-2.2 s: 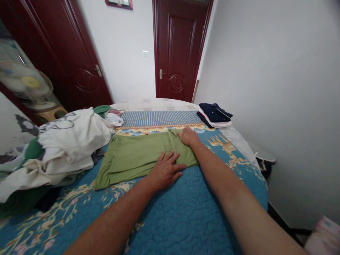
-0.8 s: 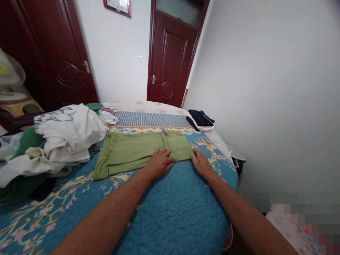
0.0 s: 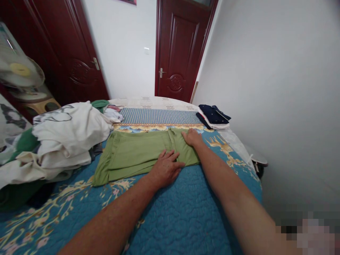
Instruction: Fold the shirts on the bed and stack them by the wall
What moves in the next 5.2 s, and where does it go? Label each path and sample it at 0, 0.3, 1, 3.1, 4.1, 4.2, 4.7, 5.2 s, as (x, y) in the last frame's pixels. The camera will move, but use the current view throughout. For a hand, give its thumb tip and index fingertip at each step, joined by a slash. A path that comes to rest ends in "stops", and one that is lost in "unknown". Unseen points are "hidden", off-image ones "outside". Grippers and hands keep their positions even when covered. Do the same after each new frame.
green T-shirt: (148, 153) (148, 152) (151, 152) (181, 148) (167, 149) (163, 151) (160, 148) (161, 147)
left hand: (180, 170)/(185, 166) (179, 170)/(184, 165) (178, 170)/(183, 165) (154, 165)/(154, 161) (141, 156)/(142, 153) (141, 156)/(142, 153) (142, 157)/(142, 157) (160, 166)/(166, 158)
right hand: (182, 132)/(189, 130) (183, 131)/(189, 130) (192, 159)/(198, 147) unknown

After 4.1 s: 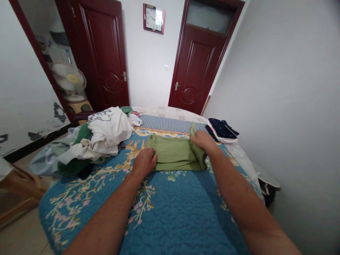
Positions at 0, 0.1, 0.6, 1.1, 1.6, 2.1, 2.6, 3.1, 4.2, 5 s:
green T-shirt: (176, 153) (173, 154) (171, 151) (172, 150) (171, 150) (168, 152) (173, 152) (172, 149) (174, 151) (171, 151)
left hand: (156, 155)/(156, 153) (155, 155)/(156, 153) (156, 156)/(156, 156) (169, 165)/(175, 160) (175, 169)/(178, 168) (176, 169)/(175, 172) (173, 168)/(173, 170) (175, 156)/(181, 150) (179, 153)/(175, 143) (174, 165)/(178, 159)
right hand: (193, 138)/(195, 138) (186, 141)/(188, 140) (170, 154)/(176, 150) (180, 166)/(174, 165) (178, 135)/(177, 133) (175, 134)/(174, 136) (185, 140)/(183, 138) (179, 152)/(179, 145) (193, 155)/(195, 148) (178, 142)/(182, 138)

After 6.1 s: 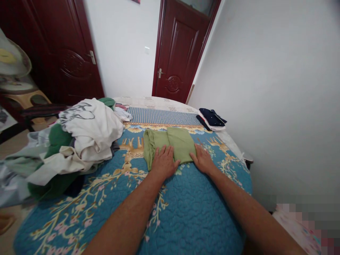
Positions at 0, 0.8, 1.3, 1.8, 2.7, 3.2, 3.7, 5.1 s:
left hand: (180, 161)/(175, 147) (181, 162)/(174, 149) (181, 165)/(174, 149) (179, 165)/(173, 150) (174, 164)/(176, 165) (147, 150)/(145, 150) (163, 154)/(161, 151) (166, 157)/(166, 144)
right hand: (192, 154)/(194, 145) (164, 135)/(163, 131) (168, 131)/(168, 133) (173, 152)/(172, 142) (195, 141)/(192, 146) (195, 142)/(194, 144) unknown

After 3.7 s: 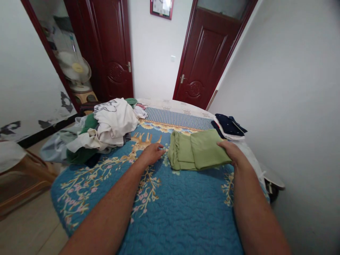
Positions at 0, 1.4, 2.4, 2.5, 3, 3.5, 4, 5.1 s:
green T-shirt: hidden (178, 145) (180, 146) (179, 146) (181, 142) (181, 144) (178, 148) (180, 153)
left hand: (165, 151)/(165, 149) (168, 155)/(171, 143) (174, 167)/(171, 145) (174, 167)/(171, 145) (175, 166)/(173, 141) (175, 164)/(175, 143) (165, 143)/(170, 137) (178, 158)/(171, 145)

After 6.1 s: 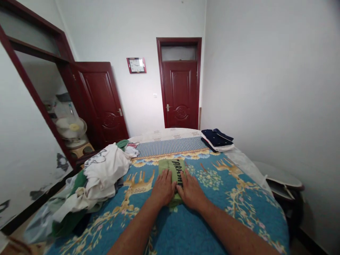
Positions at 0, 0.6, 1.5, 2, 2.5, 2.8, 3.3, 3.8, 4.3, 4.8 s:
green T-shirt: (173, 177) (170, 184) (173, 178) (173, 176) (163, 168) (170, 183) (175, 181) (179, 195) (164, 182) (175, 182)
left hand: (175, 182)/(171, 172) (170, 163)/(164, 160) (169, 197)/(164, 182) (178, 200)/(174, 179) (156, 177)/(156, 170) (161, 186)/(163, 180) (160, 191)/(165, 179) (169, 187)/(175, 184) (153, 178)/(153, 170) (154, 182)/(159, 176)
right hand: (178, 186)/(181, 173) (177, 186)/(181, 172) (182, 182)/(185, 169) (179, 180)/(176, 178) (190, 167)/(187, 163) (192, 165)/(187, 168) (194, 171)/(193, 164) (190, 169)/(187, 166) (181, 181)/(179, 176) (191, 168)/(191, 167)

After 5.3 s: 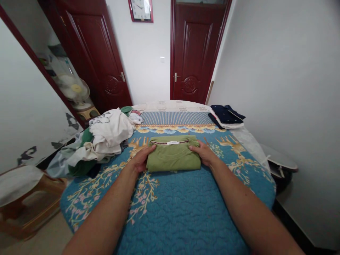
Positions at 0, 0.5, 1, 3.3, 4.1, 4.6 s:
green T-shirt: (174, 154) (173, 154) (175, 154) (247, 141) (249, 138) (252, 140)
left hand: (158, 148)/(162, 147) (158, 143)/(158, 144) (160, 143)/(160, 142) (165, 149)/(164, 149) (166, 150)/(164, 149) (157, 146)/(157, 145)
right hand: (189, 148)/(188, 141) (189, 143)/(187, 142) (190, 142)/(188, 144) (264, 148)/(264, 151) (240, 146)/(249, 140) (241, 151)/(251, 145)

